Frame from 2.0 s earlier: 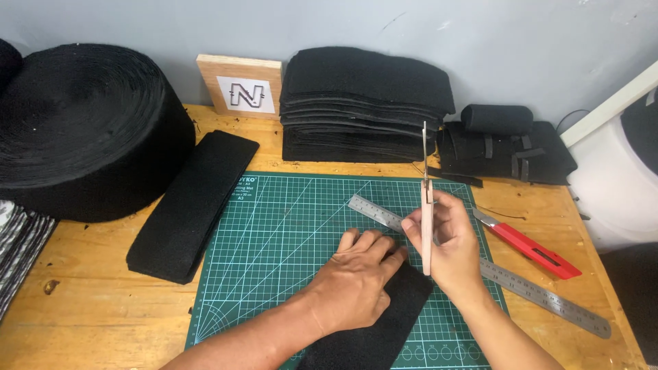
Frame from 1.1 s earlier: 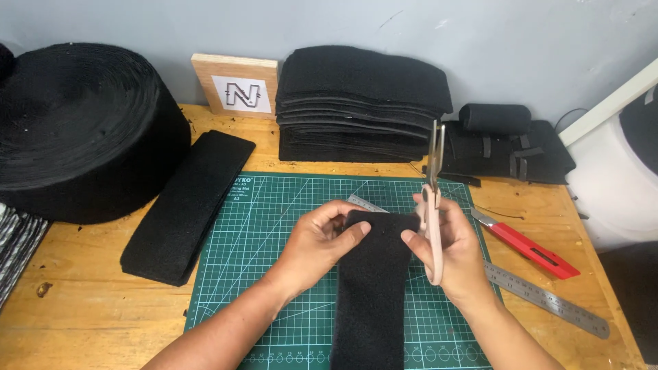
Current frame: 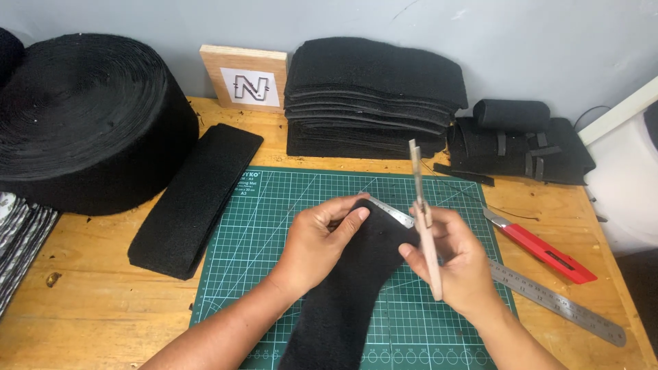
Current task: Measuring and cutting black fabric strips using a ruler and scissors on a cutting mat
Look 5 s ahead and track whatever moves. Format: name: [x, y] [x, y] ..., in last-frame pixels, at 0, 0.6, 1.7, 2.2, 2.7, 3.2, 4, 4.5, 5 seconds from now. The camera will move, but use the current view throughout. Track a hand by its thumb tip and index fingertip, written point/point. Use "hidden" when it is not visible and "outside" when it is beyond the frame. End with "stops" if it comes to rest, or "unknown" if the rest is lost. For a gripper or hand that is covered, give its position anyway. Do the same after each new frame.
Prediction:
pink-handled scissors: [425, 221] [413, 229] [408, 231] [414, 227] [407, 232] [408, 240] [401, 253] stops
black fabric strip: [342, 303] [326, 308] [286, 267] [300, 266] [321, 288] [329, 286] [329, 291] stops
left hand: [364, 214]/[369, 198] [369, 225]/[373, 220] [374, 230]/[377, 225] [386, 244]/[380, 236] [379, 229]/[380, 232] [368, 220]/[368, 219] [375, 230]/[376, 232] stops
right hand: [403, 253]/[416, 213] [396, 260]/[405, 220] [389, 265]/[395, 226] [391, 260]/[401, 224] [388, 269]/[392, 226] [392, 279]/[386, 228] [389, 294]/[384, 250] stops

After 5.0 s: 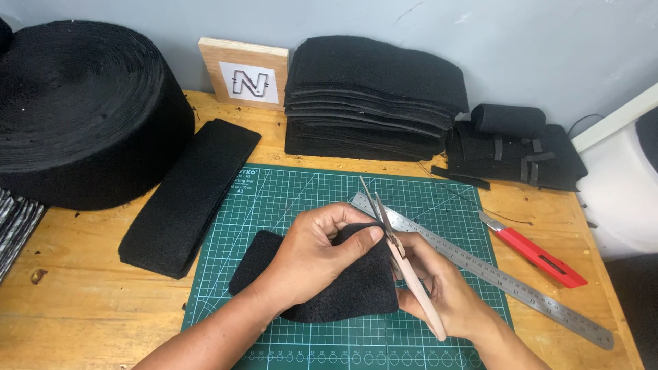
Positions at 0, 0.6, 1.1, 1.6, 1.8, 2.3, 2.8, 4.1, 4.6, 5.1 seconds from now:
pink-handled scissors: [399, 255] [398, 255] [397, 254] [398, 255] [398, 255] [400, 260] [401, 266] [399, 270] stops
black fabric strip: [331, 292] [330, 291] [329, 291] [329, 291] [327, 292] [322, 293] [315, 296] [308, 300] stops
left hand: [378, 232]/[376, 234] [377, 231]/[376, 234] [377, 232]/[375, 234] [378, 232]/[376, 234] [377, 233]/[375, 235] [378, 238]/[375, 240] [375, 247]/[372, 247] [371, 252]/[368, 251] stops
right hand: [388, 295]/[382, 247] [388, 297]/[380, 246] [395, 294]/[381, 251] [394, 293]/[382, 252] [393, 291]/[384, 254] [391, 298]/[387, 254] [392, 302]/[387, 260] [391, 304]/[383, 264] stops

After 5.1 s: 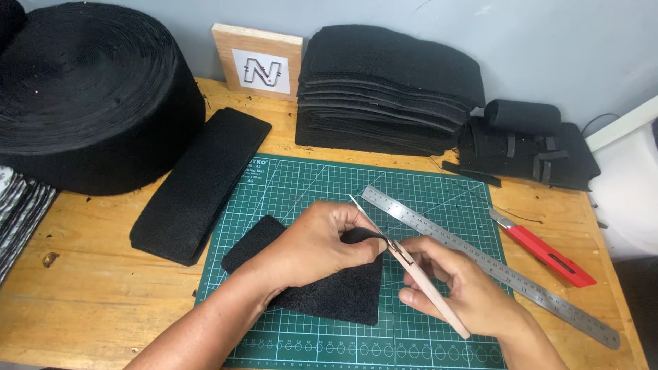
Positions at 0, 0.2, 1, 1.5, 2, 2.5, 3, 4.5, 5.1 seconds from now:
pink-handled scissors: [407, 264] [415, 244] [449, 227] [480, 211] [458, 213] [444, 217] [419, 226] [407, 248] [408, 247]
black fabric strip: [317, 289] [318, 285] [336, 268] [357, 287] [393, 302] [391, 302] [379, 300] [359, 303] [366, 301]
left hand: [381, 245]/[381, 245] [383, 241]/[377, 243] [386, 220]/[388, 212] [395, 238]/[383, 222] [393, 237]/[381, 237] [395, 232]/[395, 231] [383, 215]/[384, 218] [384, 217]/[386, 223] [385, 217]/[383, 225]
right hand: [400, 298]/[392, 259] [400, 283]/[397, 245] [415, 266]/[417, 219] [436, 236]/[456, 203] [422, 242]/[436, 204] [410, 250]/[424, 210] [394, 260]/[403, 221] [394, 286]/[391, 243] [394, 288]/[390, 243]

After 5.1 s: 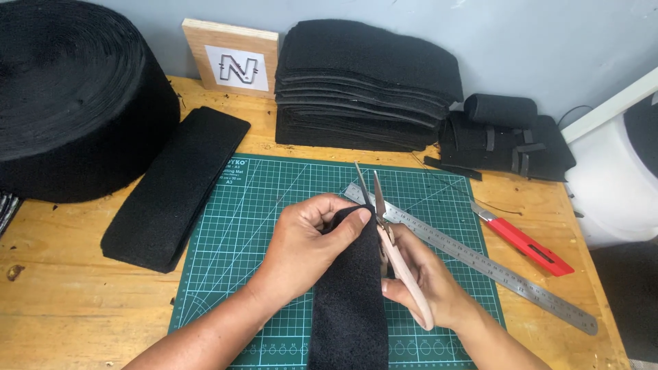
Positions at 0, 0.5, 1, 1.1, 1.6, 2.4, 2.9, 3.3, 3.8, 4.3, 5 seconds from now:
pink-handled scissors: [391, 245] [389, 244] [389, 243] [390, 244] [389, 243] [391, 244] [390, 246] [391, 250] [391, 253] [392, 259] [391, 259]
black fabric strip: [349, 301] [348, 301] [349, 302] [349, 302] [347, 302] [333, 305] [320, 308] [308, 312] [298, 313] [292, 314] [285, 317]
left hand: [366, 215]/[364, 223] [366, 215]/[362, 223] [365, 215]/[363, 223] [366, 215]/[362, 225] [365, 214]/[364, 221] [366, 219]/[365, 226] [365, 222]/[365, 228] [365, 226]/[362, 233] [364, 233]/[363, 237] [363, 237]/[366, 238] [360, 238]/[367, 238]
right hand: [378, 286]/[372, 240] [378, 283]/[374, 247] [376, 280]/[374, 243] [377, 282]/[372, 241] [376, 279]/[373, 245] [377, 283]/[376, 243] [376, 284]/[374, 245] [378, 286]/[373, 245] [379, 287]/[374, 250] stops

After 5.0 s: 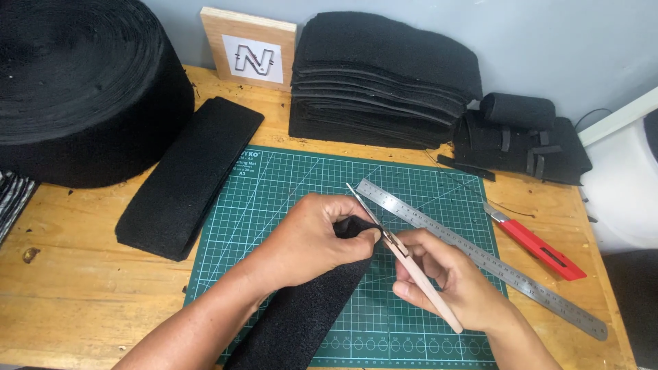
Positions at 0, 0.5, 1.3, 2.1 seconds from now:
pink-handled scissors: [404, 257] [403, 257] [432, 217] [470, 203]
black fabric strip: [298, 310] [297, 309] [347, 301] [377, 287]
left hand: [375, 235]/[382, 235] [375, 236]/[378, 236] [384, 230]/[392, 225] [376, 207]/[387, 207]
right hand: [394, 288]/[386, 252] [392, 288]/[385, 249] [405, 257]/[406, 213] [425, 228]/[447, 193]

